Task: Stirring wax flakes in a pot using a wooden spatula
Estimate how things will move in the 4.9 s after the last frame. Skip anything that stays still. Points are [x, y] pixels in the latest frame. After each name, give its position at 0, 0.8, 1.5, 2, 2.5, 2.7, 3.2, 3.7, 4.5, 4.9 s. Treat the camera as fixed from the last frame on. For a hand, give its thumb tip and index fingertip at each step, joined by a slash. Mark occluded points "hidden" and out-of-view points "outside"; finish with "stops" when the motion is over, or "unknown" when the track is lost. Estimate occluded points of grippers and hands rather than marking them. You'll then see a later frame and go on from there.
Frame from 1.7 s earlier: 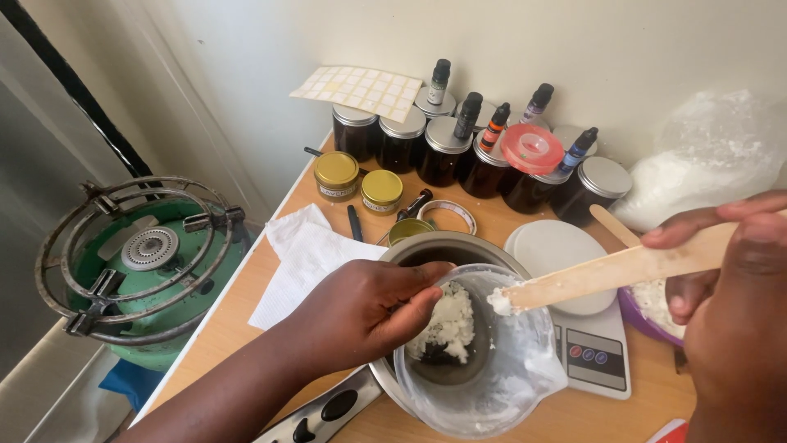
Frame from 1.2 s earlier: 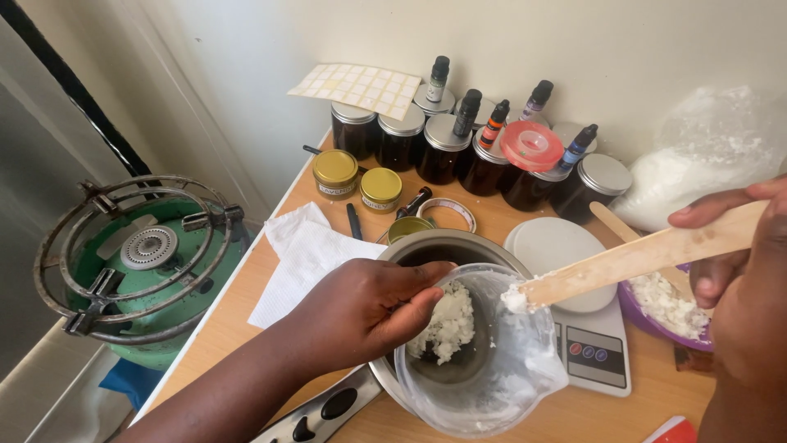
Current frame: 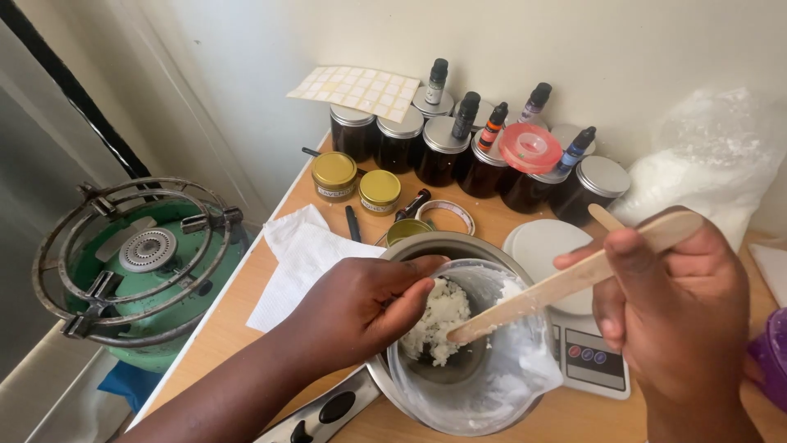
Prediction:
wooden spatula: [575, 278] [604, 248] [638, 235] [655, 246] [643, 278] [633, 273] [632, 263] [595, 278] [463, 335] [516, 290]
clear plastic measuring jug: [471, 347] [469, 348] [469, 348] [468, 346] [462, 314] [462, 315] [463, 319] [466, 329] [462, 337] [468, 338]
left hand: [428, 286]/[445, 262] [425, 292]/[445, 266] [425, 292]/[445, 266] [424, 284]/[441, 263] [409, 256]/[430, 254] [410, 259]/[431, 265] [412, 261]/[436, 266] [416, 265]/[394, 296] [420, 275]/[436, 256] [419, 277]/[436, 258]
right hand: [621, 227]/[625, 255] [683, 192]/[671, 199] [769, 185]/[730, 182] [786, 217]/[742, 198] [730, 278]/[680, 259] [770, 251]/[742, 224] [754, 250]/[731, 222] [645, 254]/[633, 246] [500, 347]/[498, 351] [555, 303]/[544, 305]

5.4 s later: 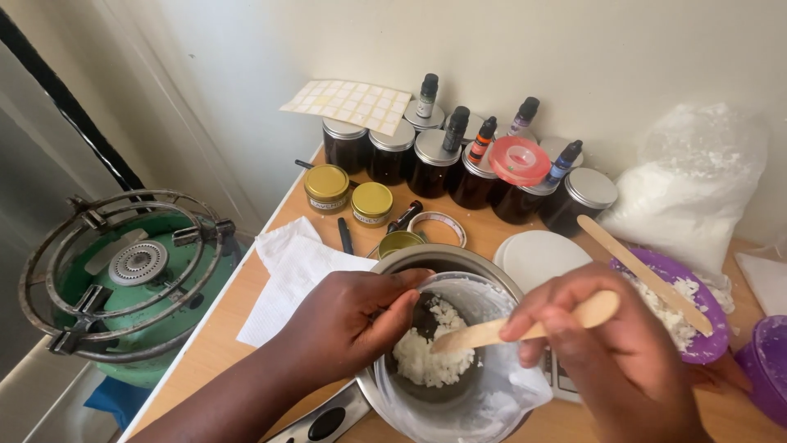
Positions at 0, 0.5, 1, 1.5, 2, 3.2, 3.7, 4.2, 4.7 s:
wooden spatula: [516, 327] [476, 359] [452, 339] [490, 340] [494, 338] [473, 351] [484, 330] [466, 314] [464, 328]
right hand: [552, 319]/[546, 334] [455, 364]/[463, 358] [482, 354]/[475, 355] [515, 340]/[507, 348] [474, 344]/[481, 341] [497, 341]/[496, 351] [473, 336]/[484, 330] [488, 325]/[487, 319] [499, 333]/[498, 337]

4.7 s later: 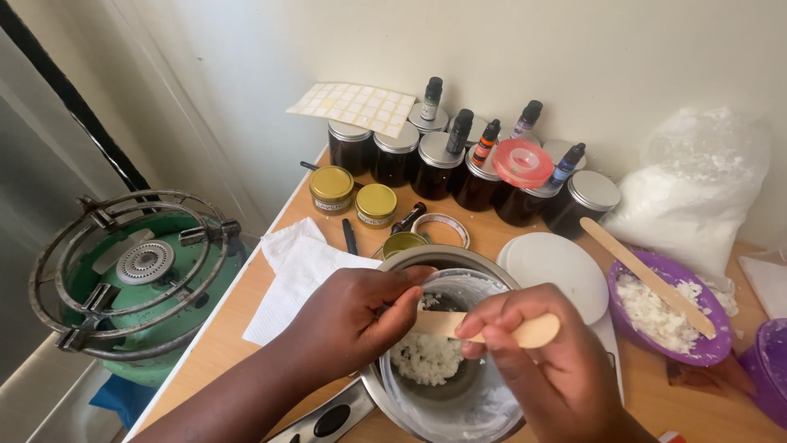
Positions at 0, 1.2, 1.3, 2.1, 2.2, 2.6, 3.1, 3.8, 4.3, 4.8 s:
wooden spatula: [467, 326] [496, 333] [477, 324] [478, 337] [486, 335] [469, 318] [476, 325] [481, 336] [486, 356] [455, 346]
right hand: [502, 331]/[501, 336] [480, 337]/[482, 332] [482, 337]/[487, 333] [483, 342]/[487, 342] [488, 341]/[490, 342] [486, 325]/[486, 328] [500, 334]/[488, 316] [509, 330]/[499, 320] [474, 356]/[481, 361] [450, 367]/[458, 363]

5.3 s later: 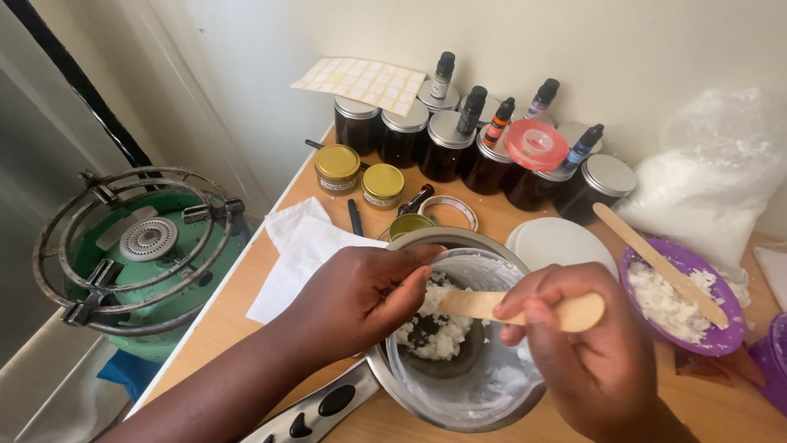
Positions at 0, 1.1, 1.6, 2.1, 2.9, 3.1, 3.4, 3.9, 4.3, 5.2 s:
wooden spatula: [510, 308] [481, 308] [476, 303] [502, 297] [525, 318] [551, 310] [506, 324] [505, 300] [484, 327] [560, 311]
right hand: [540, 308]/[541, 310] [491, 320]/[495, 323] [483, 315]/[490, 313] [524, 305]/[526, 305] [531, 320]/[531, 322] [560, 309]/[571, 314] [491, 331]/[504, 326] [516, 307]/[516, 308] [495, 323]/[494, 334] [558, 299]/[568, 308]

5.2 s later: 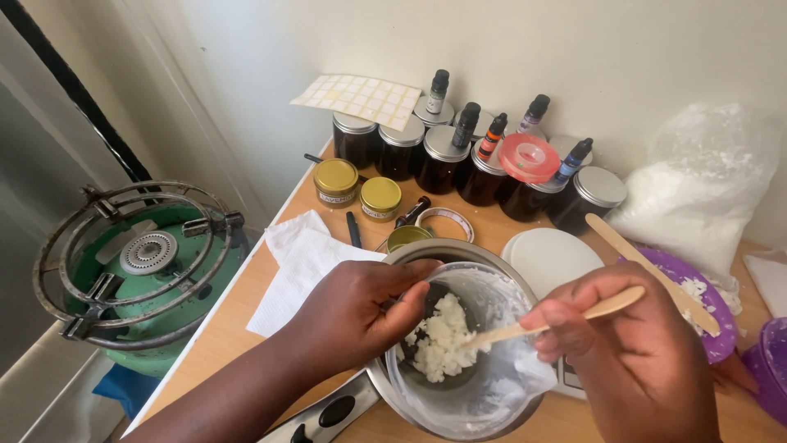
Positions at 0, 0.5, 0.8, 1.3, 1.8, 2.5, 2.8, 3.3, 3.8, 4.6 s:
wooden spatula: [553, 320] [497, 327] [475, 327] [476, 352] [512, 336] [488, 307] [523, 309] [489, 329] [504, 338] [471, 324]
right hand: [551, 308]/[561, 317] [467, 334]/[479, 328] [478, 335]/[485, 332] [470, 358]/[481, 354] [497, 334]/[506, 341] [489, 314]/[503, 308] [530, 306]/[540, 307] [486, 329]/[496, 329] [472, 342]/[496, 349] [475, 334]/[480, 335]

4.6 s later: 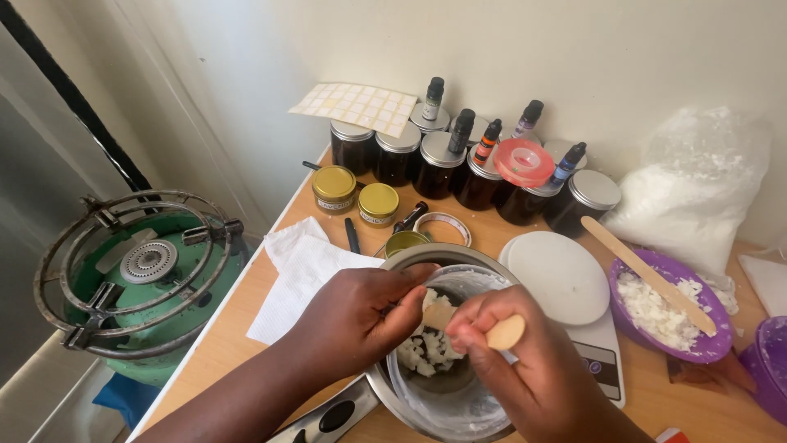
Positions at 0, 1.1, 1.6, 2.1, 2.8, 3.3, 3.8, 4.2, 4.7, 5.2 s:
wooden spatula: [467, 325] [503, 347] [512, 322] [486, 313] [518, 332] [484, 311] [536, 322] [505, 312] [477, 321] [528, 322]
right hand: [471, 335]/[476, 336] [507, 343]/[507, 348] [506, 321]/[513, 312] [496, 321]/[493, 311] [502, 335]/[512, 331] [491, 326]/[499, 317] [524, 308]/[535, 317] [487, 312]/[499, 310] [480, 322]/[484, 325] [526, 318]/[531, 321]

